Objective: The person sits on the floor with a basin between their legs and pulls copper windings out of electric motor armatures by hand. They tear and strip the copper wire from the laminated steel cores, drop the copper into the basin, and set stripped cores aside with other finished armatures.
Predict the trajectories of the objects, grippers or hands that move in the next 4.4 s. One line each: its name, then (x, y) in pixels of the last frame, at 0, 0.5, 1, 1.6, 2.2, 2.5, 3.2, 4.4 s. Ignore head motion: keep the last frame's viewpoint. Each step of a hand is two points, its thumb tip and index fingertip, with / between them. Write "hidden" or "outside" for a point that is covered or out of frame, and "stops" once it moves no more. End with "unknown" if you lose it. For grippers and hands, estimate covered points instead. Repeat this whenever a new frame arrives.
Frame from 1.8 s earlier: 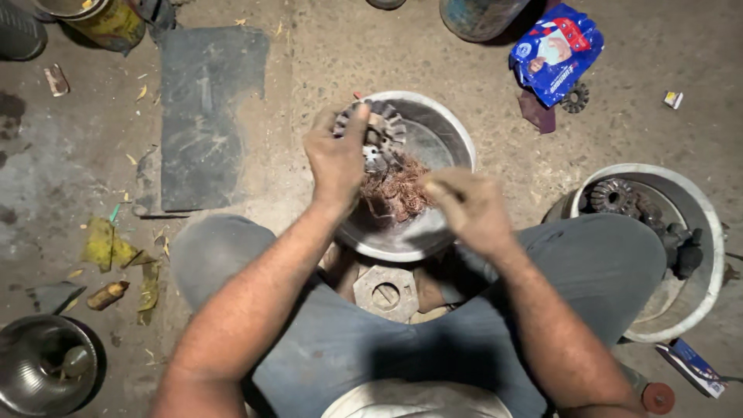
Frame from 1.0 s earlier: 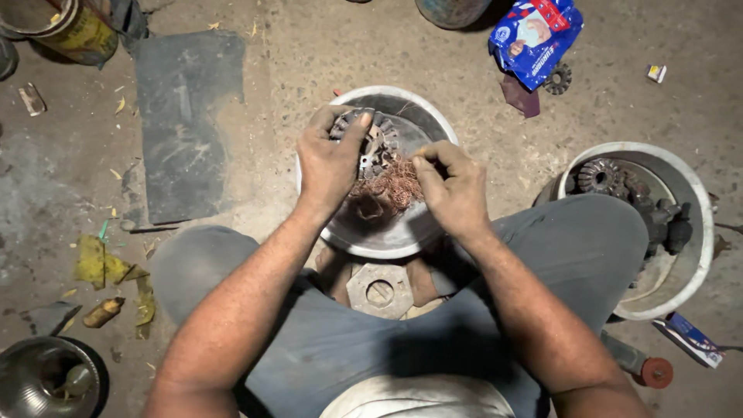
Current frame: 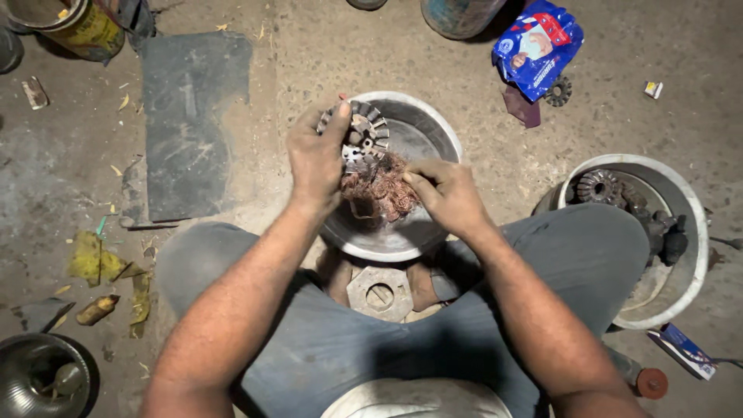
slotted steel motor core: (356, 135) (368, 139) (357, 132) (364, 132) (356, 128) (364, 133) (370, 137) (373, 139)
left hand: (346, 110)/(351, 105) (359, 117)/(366, 116) (345, 104)/(351, 102) (353, 106)/(359, 108) (346, 105)/(348, 104) (356, 109)/(357, 104) (365, 114)/(360, 109) (366, 113)/(367, 109)
right hand: (413, 172)/(412, 166) (409, 172)/(405, 170) (412, 177)/(409, 173) (410, 174)/(407, 169) (406, 182)/(409, 159) (416, 168)/(409, 162) (399, 184)/(400, 168) (408, 176)/(404, 174)

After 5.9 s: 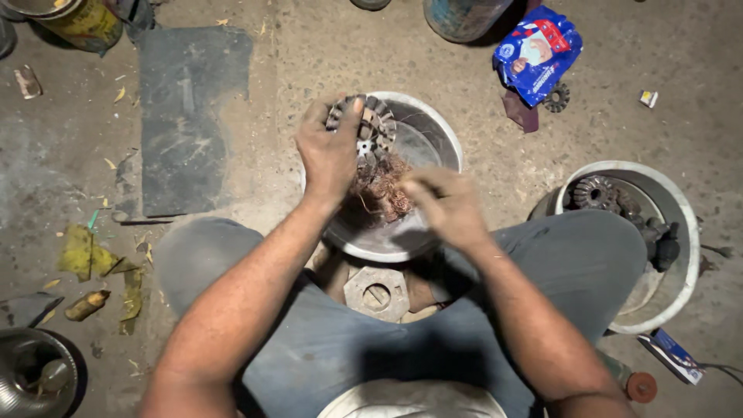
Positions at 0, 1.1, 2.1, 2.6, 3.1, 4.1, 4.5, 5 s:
left hand: (356, 104)/(355, 103) (360, 105)/(359, 103) (360, 105)/(360, 104) (368, 114)/(364, 110) (355, 100)/(357, 97) (373, 112)/(370, 108) (355, 107)/(356, 108) (369, 113)/(364, 108)
right hand: (415, 180)/(411, 179) (436, 163)/(427, 162) (431, 164)/(422, 164) (397, 180)/(395, 168) (433, 164)/(427, 164) (417, 173)/(416, 171) (411, 178)/(413, 172) (421, 166)/(414, 166)

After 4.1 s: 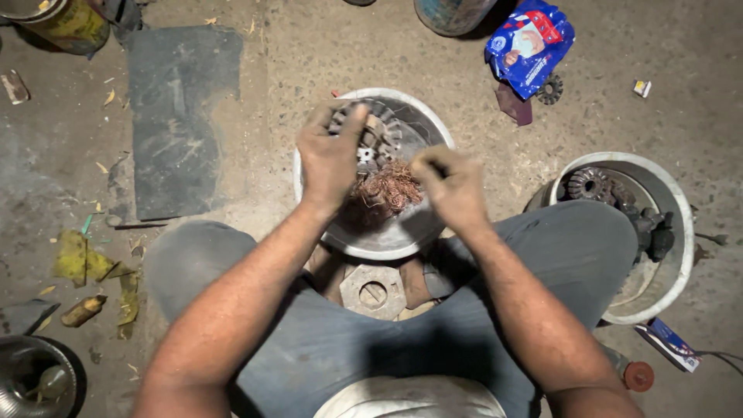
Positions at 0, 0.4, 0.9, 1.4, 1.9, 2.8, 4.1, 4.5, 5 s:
slotted steel motor core: (367, 134) (356, 130) (365, 133) (356, 130) (364, 132) (360, 127) (365, 185) (330, 187) (348, 198)
tangle of copper wire: (389, 187) (382, 187) (389, 187) (384, 186) (388, 187) (387, 189) (399, 174) (392, 180) (394, 195)
left hand: (363, 109)/(361, 105) (345, 104)/(347, 105) (360, 110)/(354, 105) (348, 105)/(348, 102) (356, 111)/(357, 109) (345, 104)/(352, 104) (333, 115)/(352, 143) (315, 99)/(355, 134) (346, 112)/(372, 141)
right hand: (410, 169)/(409, 167) (404, 175)/(406, 168) (413, 162)/(407, 162) (409, 171)/(414, 152) (408, 170)/(403, 168) (402, 172)/(395, 171) (388, 214)/(375, 160) (385, 226)/(383, 190) (380, 209)/(380, 179)

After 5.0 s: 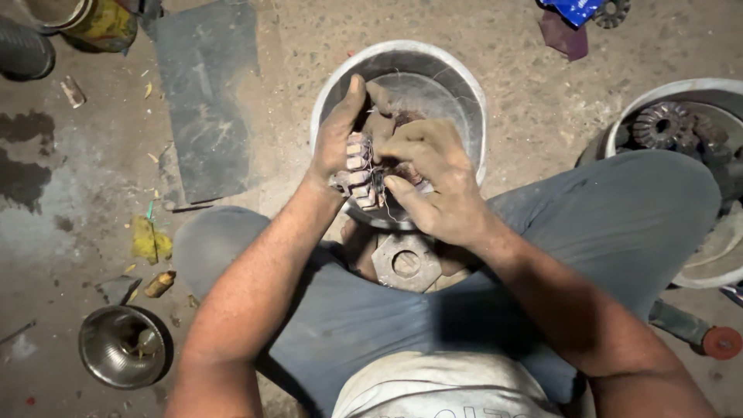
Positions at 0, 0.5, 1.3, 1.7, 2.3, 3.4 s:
slotted steel motor core: (362, 171) (394, 146) (398, 148) (385, 133) (394, 135) (365, 151)
tangle of copper wire: (404, 166) (424, 171) (420, 172) (419, 152) (400, 177) (414, 148)
left hand: (351, 78)/(382, 107) (361, 91)/(389, 103) (397, 105)/(397, 111) (366, 91)/(373, 103) (374, 99)/(390, 110) (301, 92)/(362, 106)
right hand: (392, 182)/(387, 150) (431, 135)/(420, 134) (439, 140)/(433, 130) (437, 132)/(435, 124) (425, 153)/(416, 153) (406, 183)/(400, 173)

